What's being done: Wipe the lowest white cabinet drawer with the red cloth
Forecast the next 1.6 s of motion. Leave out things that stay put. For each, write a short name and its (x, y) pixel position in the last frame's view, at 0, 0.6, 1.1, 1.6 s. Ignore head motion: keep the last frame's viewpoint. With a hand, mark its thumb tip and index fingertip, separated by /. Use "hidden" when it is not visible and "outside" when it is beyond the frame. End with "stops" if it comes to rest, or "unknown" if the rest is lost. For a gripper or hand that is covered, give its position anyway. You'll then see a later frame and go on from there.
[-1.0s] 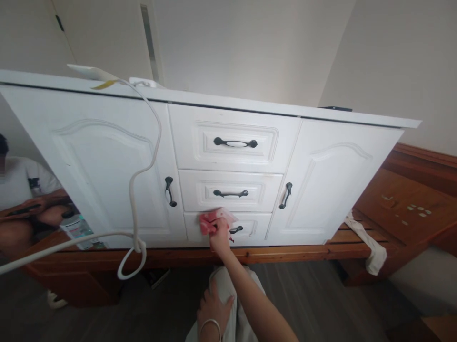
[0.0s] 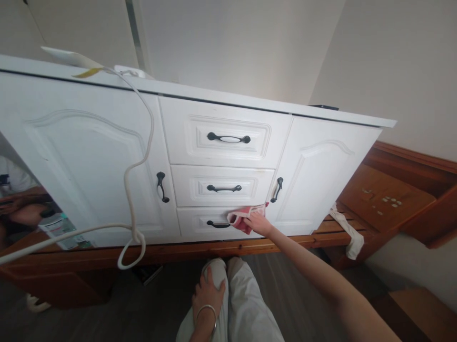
red patterned cloth: (246, 218) (242, 302) stops
right hand: (246, 223)/(239, 220) (256, 298)/(249, 291) (253, 306)/(244, 302) (253, 310)/(242, 304)

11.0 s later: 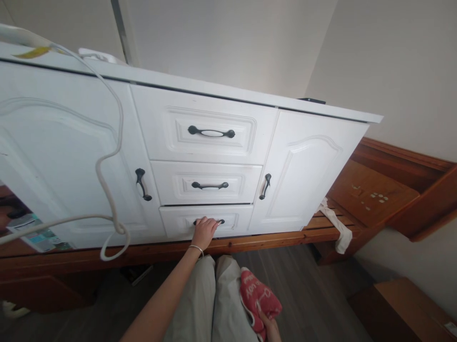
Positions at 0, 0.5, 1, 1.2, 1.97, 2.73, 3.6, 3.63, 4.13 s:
red patterned cloth: (258, 300) (254, 255) (250, 216) (224, 212) (210, 232) hidden (223, 295) (221, 296) (220, 300)
left hand: (218, 224)/(216, 228) (207, 234)/(208, 228) (205, 292)/(200, 268) (207, 289)/(200, 267) (205, 287)/(198, 267) (206, 287)/(200, 266) (218, 221)/(215, 221) stops

